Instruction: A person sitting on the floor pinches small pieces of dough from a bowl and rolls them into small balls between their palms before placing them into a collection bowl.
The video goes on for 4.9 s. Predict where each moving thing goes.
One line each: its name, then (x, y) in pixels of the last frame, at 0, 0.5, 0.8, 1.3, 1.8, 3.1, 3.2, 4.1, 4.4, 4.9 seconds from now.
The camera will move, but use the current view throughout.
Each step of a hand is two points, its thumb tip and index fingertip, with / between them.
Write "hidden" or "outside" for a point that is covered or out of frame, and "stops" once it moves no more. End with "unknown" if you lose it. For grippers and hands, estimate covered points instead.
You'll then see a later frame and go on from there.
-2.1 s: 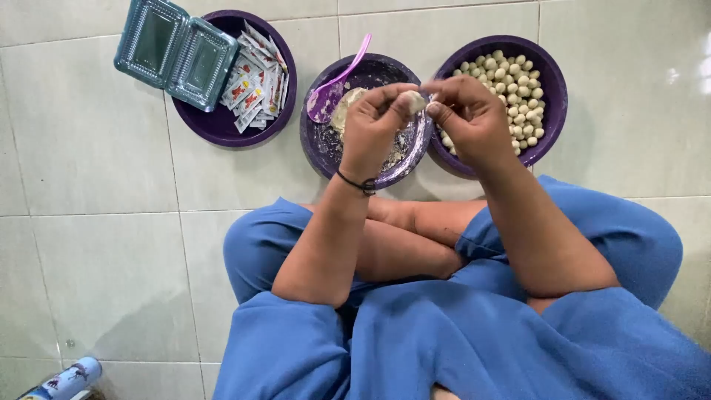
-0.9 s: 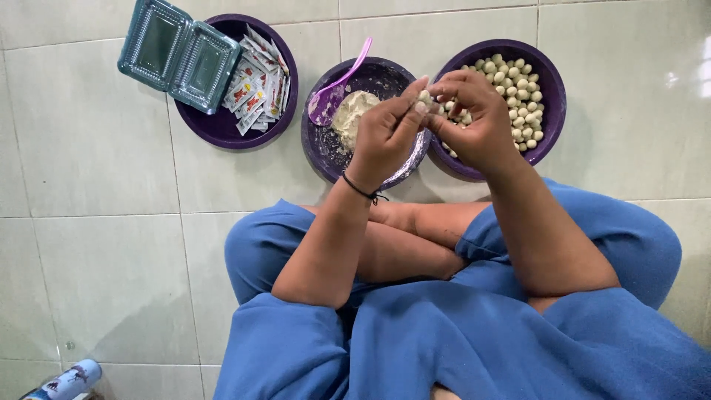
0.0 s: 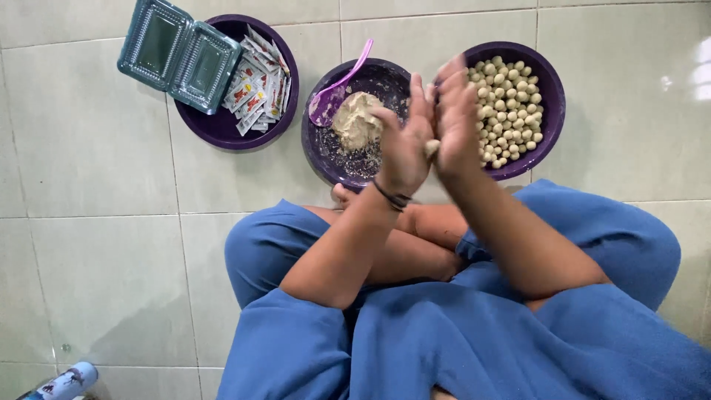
left hand: (364, 113)/(422, 75) (352, 124)/(383, 58) (398, 151)/(422, 82) (411, 156)/(427, 88) (424, 151)/(426, 93) (387, 144)/(404, 76) (413, 132)/(385, 76) (400, 153)/(433, 90) (394, 134)/(399, 75) (395, 137)/(403, 79)
right hand: (472, 94)/(457, 48) (454, 119)/(438, 65) (480, 104)/(459, 48) (500, 110)/(472, 47) (507, 109)/(480, 45) (472, 112)/(442, 76) (441, 132)/(411, 99) (450, 113)/(441, 76) (455, 128)/(425, 79) (448, 150)/(426, 85)

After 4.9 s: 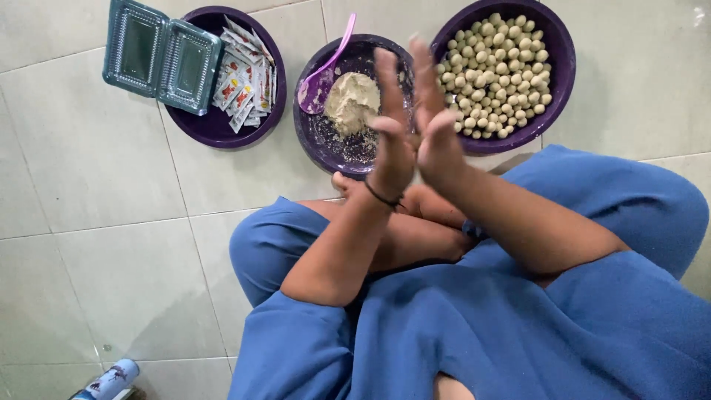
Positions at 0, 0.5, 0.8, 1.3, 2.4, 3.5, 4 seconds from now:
left hand: (378, 125)/(382, 58) (367, 120)/(372, 53) (385, 132)/(403, 58) (398, 135)/(415, 65) (417, 138)/(428, 67) (379, 140)/(415, 63) (385, 143)/(416, 63)
right hand: (436, 133)/(409, 62) (424, 115)/(398, 67) (407, 97)/(437, 50) (462, 77)/(454, 27) (456, 82)/(446, 32) (459, 83)/(434, 32) (463, 78)/(452, 24)

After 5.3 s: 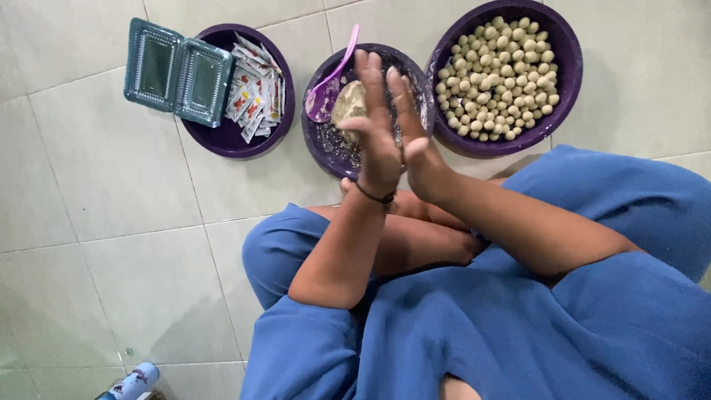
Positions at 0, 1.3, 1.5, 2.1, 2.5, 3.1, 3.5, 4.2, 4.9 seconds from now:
left hand: (347, 128)/(367, 55) (389, 137)/(423, 72) (331, 133)/(352, 52) (338, 131)/(351, 57) (358, 149)/(390, 61) (333, 140)/(361, 55) (396, 142)/(426, 74) (347, 133)/(378, 54) (359, 127)/(371, 58)
right hand: (422, 146)/(394, 82) (466, 91)/(449, 31) (409, 138)/(390, 91) (416, 132)/(388, 90) (444, 115)/(423, 63) (415, 121)/(402, 78) (478, 83)/(455, 29) (425, 129)/(412, 71) (437, 145)/(400, 83)

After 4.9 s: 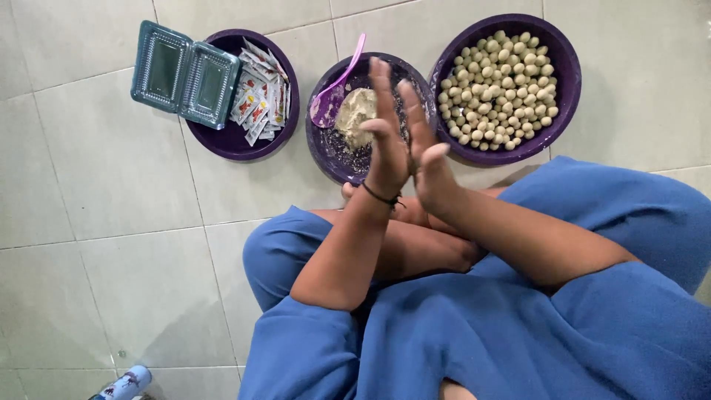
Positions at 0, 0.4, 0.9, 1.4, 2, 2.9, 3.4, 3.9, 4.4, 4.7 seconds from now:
small dough ball: (414, 160) (415, 159) (424, 158) hidden hidden (440, 149) (439, 149) (440, 150) (440, 149) (430, 156)
left hand: (366, 131)/(379, 65) (354, 134)/(390, 64) (373, 142)/(411, 72) (383, 141)/(414, 72) (369, 132)/(390, 68) (403, 142)/(431, 84) (412, 144)/(423, 80) (414, 147)/(425, 84) (415, 147)/(425, 81) (368, 139)/(378, 66)
right hand: (442, 151)/(407, 91) (435, 135)/(420, 77) (449, 121)/(441, 61) (439, 141)/(422, 83) (430, 135)/(420, 80) (491, 117)/(469, 35) (496, 104)/(457, 40) (489, 113)/(462, 38) (488, 112)/(465, 38) (427, 144)/(408, 89)

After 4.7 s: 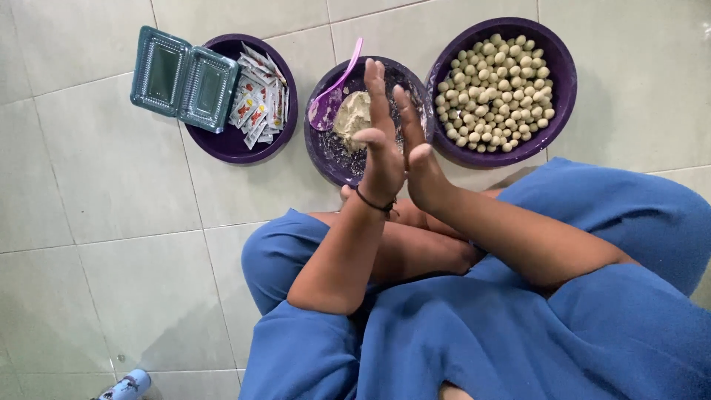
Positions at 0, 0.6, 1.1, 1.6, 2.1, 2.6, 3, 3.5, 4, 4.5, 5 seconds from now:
small dough ball: (427, 159) (411, 171) (407, 171) (406, 172) (405, 172) (403, 173) (411, 166) (420, 158) (429, 149) stops
left hand: (365, 142)/(375, 70) (366, 140)/(381, 69) (364, 134)/(375, 68) (357, 136)/(373, 68) (354, 140)/(374, 67) (360, 146)/(371, 69) (386, 155)/(409, 80) (391, 150)/(416, 75) (390, 147)/(417, 81) (395, 148)/(417, 82) (396, 147)/(423, 84)
right hand: (425, 147)/(405, 93) (437, 142)/(414, 83) (439, 142)/(415, 82) (444, 134)/(439, 67) (424, 157)/(403, 97) (419, 155)/(401, 101) (441, 121)/(437, 76) (427, 116)/(446, 66) (443, 108)/(454, 55) (469, 102)/(459, 45) (475, 108)/(453, 48)

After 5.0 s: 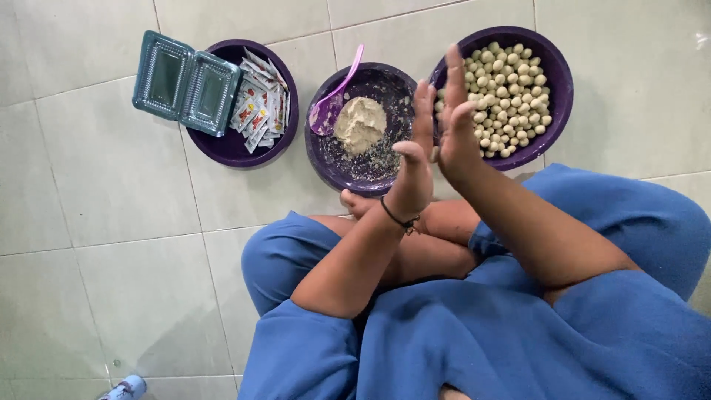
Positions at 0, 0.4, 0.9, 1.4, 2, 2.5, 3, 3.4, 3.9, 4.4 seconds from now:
small dough ball: (434, 153) (430, 159) (428, 160) (432, 158) (436, 154) (439, 153) (429, 159) (401, 149) (407, 152) (407, 150)
left hand: (397, 149)/(423, 87) (397, 144)/(415, 87) (395, 140)/(410, 85) (391, 139)/(405, 81) (408, 144)/(424, 90) (408, 142)/(425, 89) (363, 117)/(445, 89) (331, 108)/(419, 71) (333, 106)/(420, 75) (331, 103)/(414, 72)
right hand: (475, 111)/(452, 52) (475, 131)/(446, 57) (470, 128)/(444, 63) (461, 118)/(438, 61) (486, 110)/(456, 45) (495, 104)/(459, 45) (504, 118)/(457, 52) (450, 103)/(461, 105) (409, 169)/(389, 134) (408, 180)/(393, 130)

